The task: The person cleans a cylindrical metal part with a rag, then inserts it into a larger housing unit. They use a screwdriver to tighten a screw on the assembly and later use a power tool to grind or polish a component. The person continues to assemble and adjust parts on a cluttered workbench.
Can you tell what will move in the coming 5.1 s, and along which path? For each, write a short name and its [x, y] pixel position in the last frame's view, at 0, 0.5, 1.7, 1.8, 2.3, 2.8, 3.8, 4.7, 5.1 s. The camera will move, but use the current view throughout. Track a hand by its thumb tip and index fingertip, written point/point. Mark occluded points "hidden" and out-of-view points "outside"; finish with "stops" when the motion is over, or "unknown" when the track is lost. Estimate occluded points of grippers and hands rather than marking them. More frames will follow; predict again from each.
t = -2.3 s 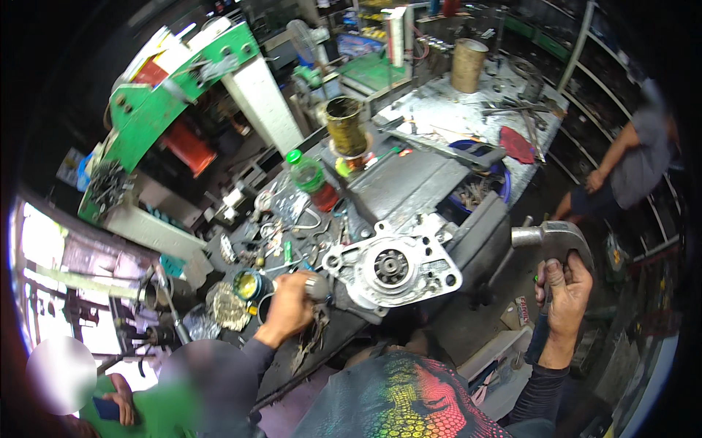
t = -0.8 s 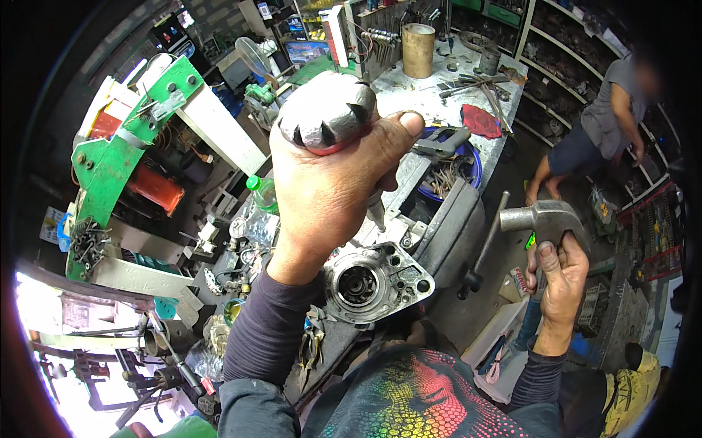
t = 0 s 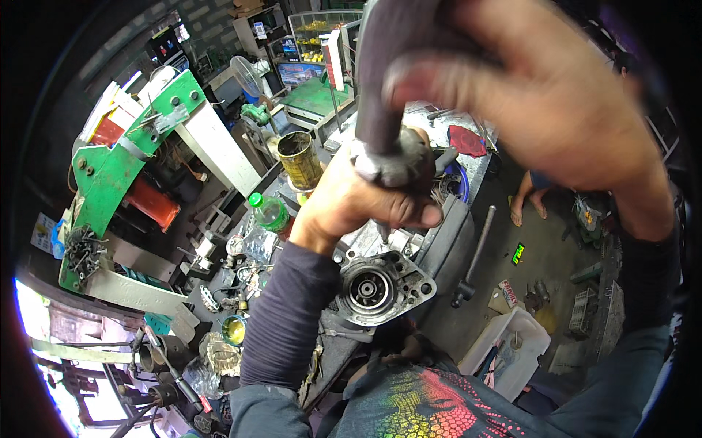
claw hammer with blue handle: [400, 49] [366, 51] [370, 40] [358, 27] [414, 30] [376, 53] [393, 37] [439, 53] [375, 88]
red-handled impact screwdriver: [389, 175] [374, 164] [378, 169] [378, 169] [389, 163] [377, 161] [381, 159] [390, 184] [374, 205]
left hand: [426, 226]/[415, 181] [441, 177]/[409, 174] [441, 177]/[418, 174] [439, 173]/[416, 172] [454, 147]/[409, 143] [428, 146]/[405, 163] [441, 150]/[407, 165] [415, 209]/[397, 173] [380, 235]/[380, 210]
right hand: [435, 14]/[449, 43] [357, 127]/[416, 98] [417, 140]/[431, 91] [402, 145]/[420, 93] [373, 92]/[399, 62] [356, 80]/[403, 79] [349, 113]/[397, 93] [377, 129]/[381, 71] [365, 177]/[350, 107]

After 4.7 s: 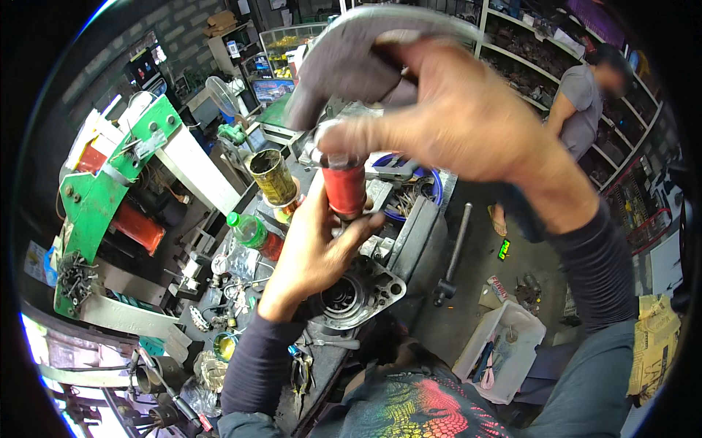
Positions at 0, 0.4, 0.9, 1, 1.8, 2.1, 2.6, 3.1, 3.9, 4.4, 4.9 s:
claw hammer with blue handle: [367, 64] [308, 106] [331, 97] [328, 97] [302, 103] [318, 96] [555, 124] [599, 113] [576, 125] [344, 55] [321, 55]
red-handled impact screwdriver: [346, 192] [331, 215] [361, 221] [360, 221] [357, 224] [361, 218] [346, 184] [357, 169] [333, 168] [341, 179] [338, 177]
left hand: [378, 213]/[359, 181] [349, 242]/[348, 218] [374, 252]/[377, 225] [373, 253]/[376, 225] [367, 255]/[371, 227] [384, 251]/[373, 211] [423, 179]/[397, 187] [413, 152]/[396, 171] [398, 154]/[378, 169] [413, 163]/[385, 183] [403, 158]/[383, 177]
right hand: [313, 143]/[319, 89] [315, 188]/[298, 125] [375, 185]/[387, 150] [387, 188]/[406, 160] [362, 173]/[384, 150] [369, 166]/[388, 144] [446, 172]/[451, 145] [451, 161]/[452, 134] [454, 132]/[453, 115] [417, 109]/[412, 87] [451, 139]/[427, 103]

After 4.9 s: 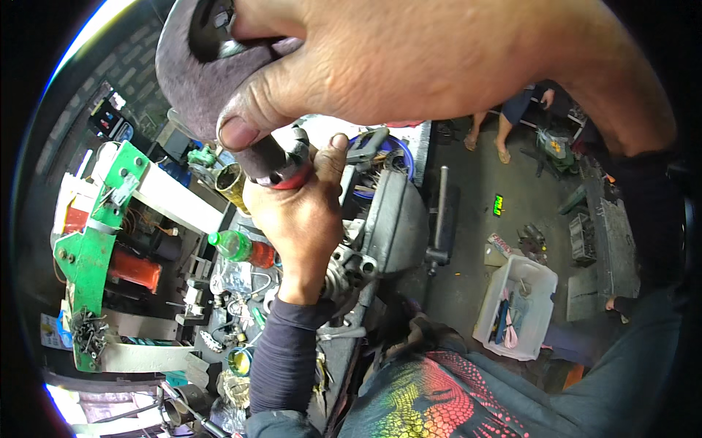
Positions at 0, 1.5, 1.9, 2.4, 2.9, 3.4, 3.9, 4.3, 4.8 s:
claw hammer with blue handle: [219, 71] [408, 327] [338, 318] hidden hidden hidden [306, 314] stops
red-handled impact screwdriver: [285, 173] [334, 167] [179, 308] [269, 311] [275, 285] stops
silver starter motor housing with solenoid: [346, 274] [346, 274] [346, 274] [346, 274] [317, 290] [309, 292] [288, 394] [266, 375] [267, 378]
metal vise handle: [440, 219] [440, 219] [440, 219] [440, 219] [442, 207] [441, 242] hidden hidden hidden
left hand: [334, 137]/[319, 161] [349, 223]/[339, 200] [233, 325]/[215, 311] [290, 314]/[291, 316] [359, 315]/[327, 298] [353, 321]/[306, 298] [289, 405]/[307, 377] [259, 387]/[294, 368] [271, 414]/[304, 388]
right hand: [341, 103]/[318, 77] [406, 335]/[399, 320] [298, 322]/[287, 311] [427, 314]/[424, 310] [456, 146]/[446, 166] [436, 281]/[433, 277] [340, 377]/[291, 357] [277, 354]/[258, 330] [296, 289]/[289, 278]

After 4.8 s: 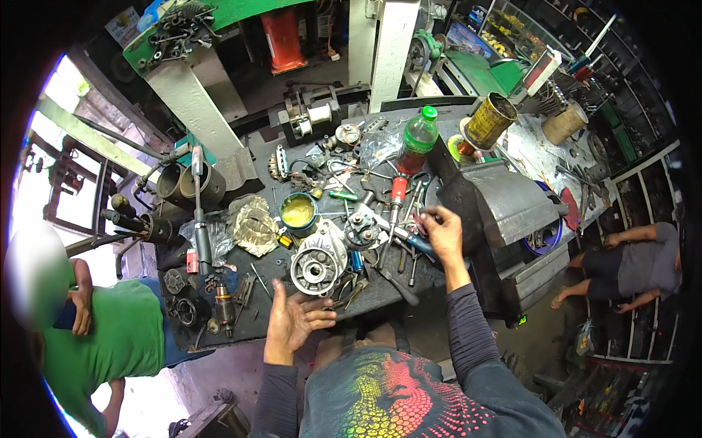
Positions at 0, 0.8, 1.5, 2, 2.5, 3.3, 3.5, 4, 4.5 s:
red and blue rag: [422, 222] [452, 195] [429, 233] [427, 226] stops
stained cream rag: [253, 224] [253, 224] [251, 220] [201, 327] [240, 313] [274, 349] [293, 401] [331, 409] [348, 391]
grey-brown abrasive cloth: hidden hidden hidden [226, 223] [255, 226] [288, 332] [306, 374] [359, 383] [364, 352]
left hand: [270, 282]/[319, 289] [246, 320]/[236, 314] [251, 231]/[249, 228] [196, 334]/[196, 320] [245, 310]/[217, 296] [288, 365]/[267, 336] [312, 395]/[302, 358] [346, 405]/[366, 370] [369, 381]/[369, 336]
right hand: [416, 218]/[418, 204] [465, 186]/[465, 187] [448, 229]/[447, 232] [272, 310]/[271, 302] [248, 226]/[253, 222] [267, 334]/[275, 328] [293, 372]/[302, 360] [346, 374]/[350, 365] [361, 336]/[364, 312]

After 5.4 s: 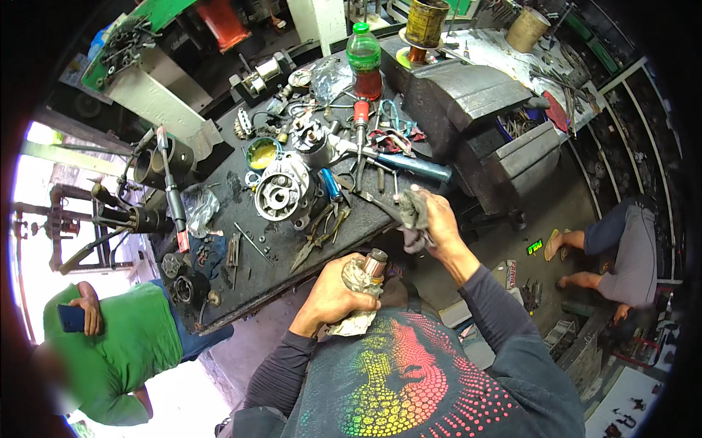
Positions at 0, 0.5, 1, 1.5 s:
stained cream rag: [355, 301] [354, 310] [354, 250] [366, 217]
cylindrical armature with copper end: [372, 272] [371, 278] [369, 239] [382, 205]
grey-brown abrasive cloth: [414, 220] [419, 264] [379, 266] [387, 227]
left hand: [379, 301]/[376, 274] [375, 313]/[381, 282] [375, 242]/[373, 237] [384, 207]/[389, 204]
right hand: [400, 193]/[384, 205] [405, 245]/[396, 238] [388, 228]/[370, 225] [395, 207]/[387, 202]

